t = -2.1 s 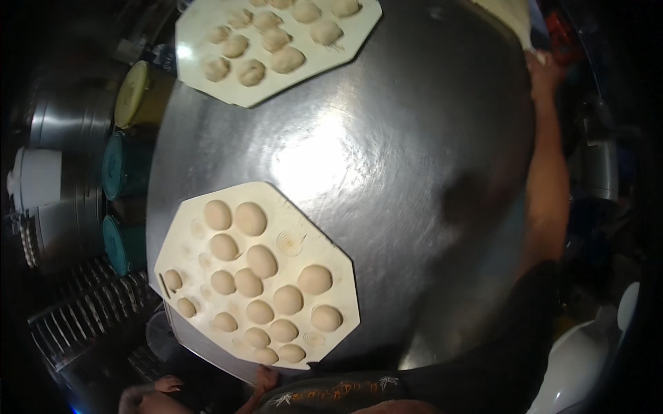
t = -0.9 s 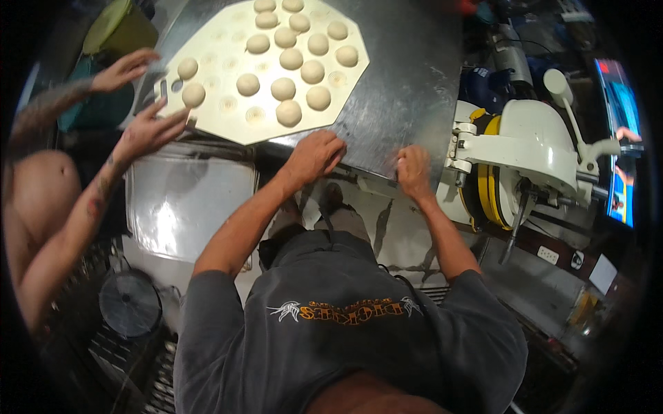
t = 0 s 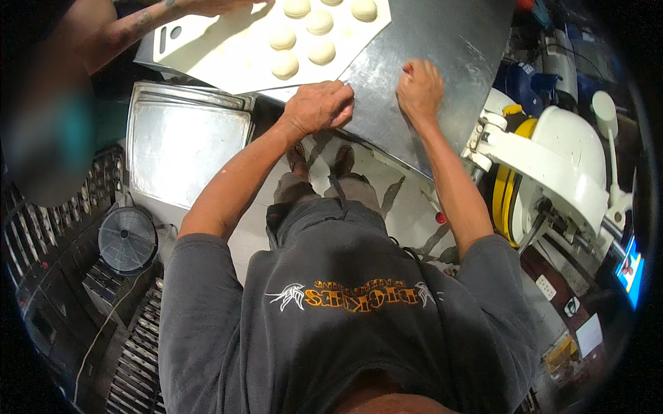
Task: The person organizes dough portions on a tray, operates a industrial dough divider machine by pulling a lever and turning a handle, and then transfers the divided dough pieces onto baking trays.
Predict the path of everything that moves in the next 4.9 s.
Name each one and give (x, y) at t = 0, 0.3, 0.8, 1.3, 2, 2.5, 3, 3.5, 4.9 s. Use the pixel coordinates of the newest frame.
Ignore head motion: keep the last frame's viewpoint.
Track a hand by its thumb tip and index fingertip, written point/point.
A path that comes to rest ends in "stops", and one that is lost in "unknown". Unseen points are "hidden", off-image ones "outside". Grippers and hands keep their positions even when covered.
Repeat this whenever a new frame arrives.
small dough ball: (406, 75) (403, 121) (398, 61) (397, 72) (371, 78) (381, 96) (384, 107) (410, 100) (359, 81)
left hand: (348, 107)/(345, 98) (345, 101)/(343, 93) (348, 101)/(345, 93) (347, 105)/(346, 99) (347, 99)/(343, 91) (347, 98)/(342, 90) (342, 99)/(338, 88) (348, 96)/(343, 88) (260, 197)/(257, 196)
right hand: (408, 76)/(406, 71) (404, 121)/(402, 116) (397, 64)/(394, 57) (399, 75)/(397, 67) (374, 86)/(375, 82) (386, 98)/(385, 91) (386, 105)/(385, 98) (416, 61)/(419, 56) (358, 80)/(370, 68)

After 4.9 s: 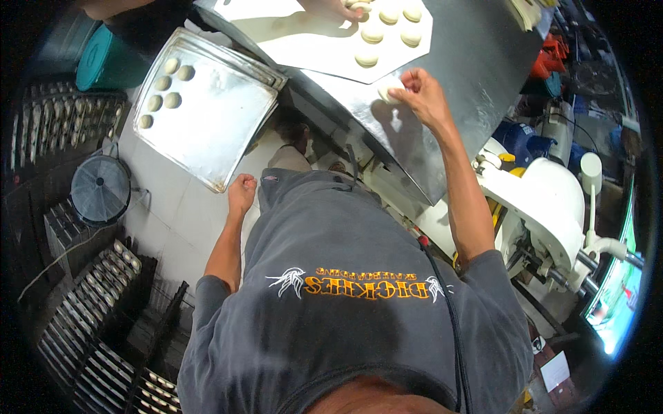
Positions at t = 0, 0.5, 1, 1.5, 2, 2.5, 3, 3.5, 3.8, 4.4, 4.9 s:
small dough ball: (391, 93) (335, 55) (335, 55) (335, 55) (335, 55) (335, 55) hidden hidden hidden hidden hidden
left hand: (252, 179)/(249, 178) (267, 161)/(268, 157) (449, 92)/(465, 110) unknown
right hand: (390, 92)/(401, 87) (396, 74)/(408, 63) (437, 120)/(456, 112) (436, 115)/(456, 107) (418, 128)/(438, 116) (406, 151)/(435, 138) (466, 107)/(489, 112) (423, 80)/(444, 73) (400, 138)/(412, 107) (397, 200)/(416, 174) (401, 144)/(425, 134)

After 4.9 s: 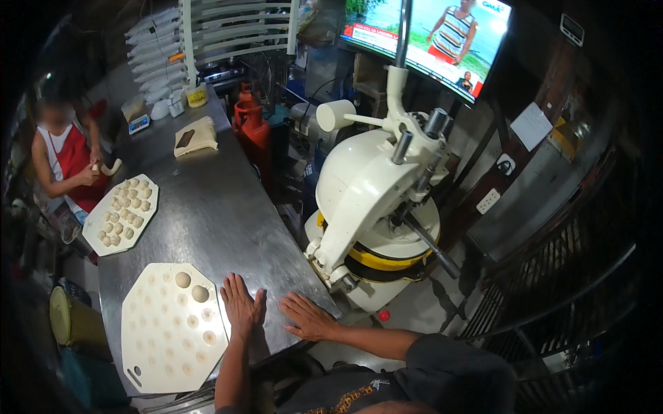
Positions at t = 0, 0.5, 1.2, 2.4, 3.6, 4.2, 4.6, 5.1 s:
white octagonal divider plate with dough portions: (121, 214) (121, 214) (121, 214) (121, 214) (121, 214) (121, 214) (204, 230) (219, 234)
left hand: (262, 292)/(237, 277) (261, 231)/(240, 219) (288, 295)/(270, 277) (267, 365)/(248, 333) (269, 361)/(252, 329) (269, 355)/(253, 329) (192, 279)/(185, 266) (196, 281)/(187, 277)
right hand: (288, 327)/(283, 304) (292, 330)/(287, 309) (289, 326)/(285, 310) (306, 342)/(284, 316) (311, 338)/(289, 315) (311, 337)/(289, 310) (318, 339)/(296, 310) (318, 339)/(295, 310)

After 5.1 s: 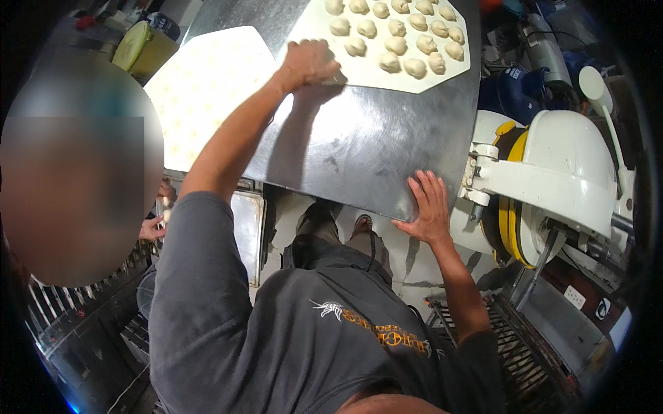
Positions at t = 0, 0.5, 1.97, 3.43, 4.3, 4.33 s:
white octagonal divider plate with dough portions: (383, 36) (368, 99) (457, 277) (475, 226) (500, 260) (500, 260)
left hand: (332, 63)/(322, 52) (370, 190)/(362, 181) (418, 235)/(429, 237) (466, 181)/(456, 182) (581, 220)/(595, 207) (580, 220)/(594, 207)
right hand: (397, 220)/(411, 180) (401, 225)/(406, 211) (462, 330)/(457, 326) (492, 250)/(491, 249) unknown

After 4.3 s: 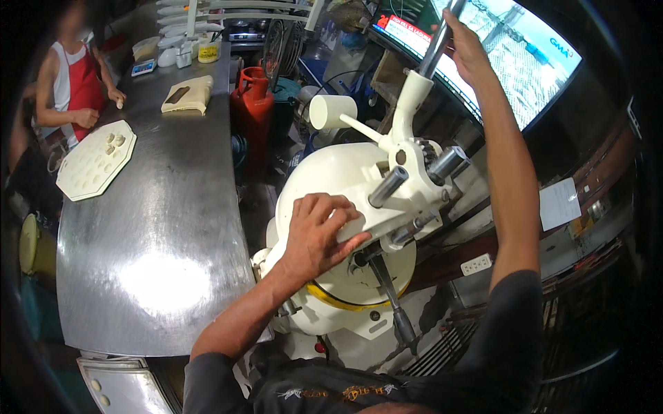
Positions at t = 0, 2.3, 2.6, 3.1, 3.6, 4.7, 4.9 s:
long chrome press lever: (440, 39) hidden (462, 298) (453, 299) (441, 297) (490, 283) (491, 285)
short metal divider handle with gray grip: (393, 300) (391, 281) (390, 290) (392, 297) stops
lever with red ball knob: (320, 348) (320, 348) (320, 348) (320, 348) (305, 334) (263, 353) (264, 352)
left hand: (359, 236)/(354, 214) (422, 307)/(420, 302) (419, 310)/(417, 305) (385, 344)/(382, 333) (310, 344)/(306, 341) (273, 355)/(268, 349) (273, 356)/(269, 350)

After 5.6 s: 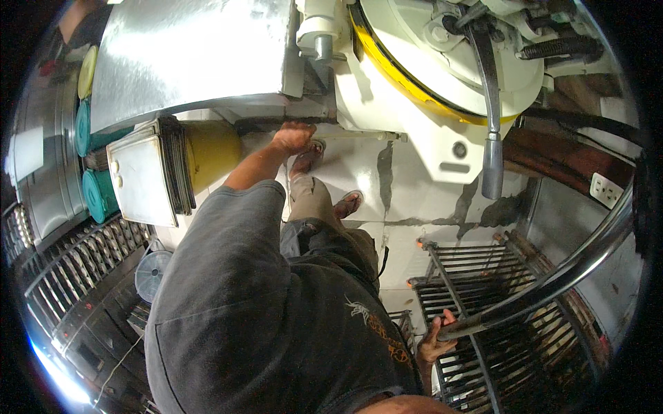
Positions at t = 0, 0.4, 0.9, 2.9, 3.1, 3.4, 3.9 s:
lever with red ball knob: (297, 134) (295, 133) (297, 134) (348, 138) stops
left hand: (307, 141)/(311, 131) (309, 143)/(310, 129) (306, 141)/(307, 129) (254, 63)/(245, 51) (252, 66)/(243, 54) (247, 70)/(240, 58) (245, 62)/(239, 52)

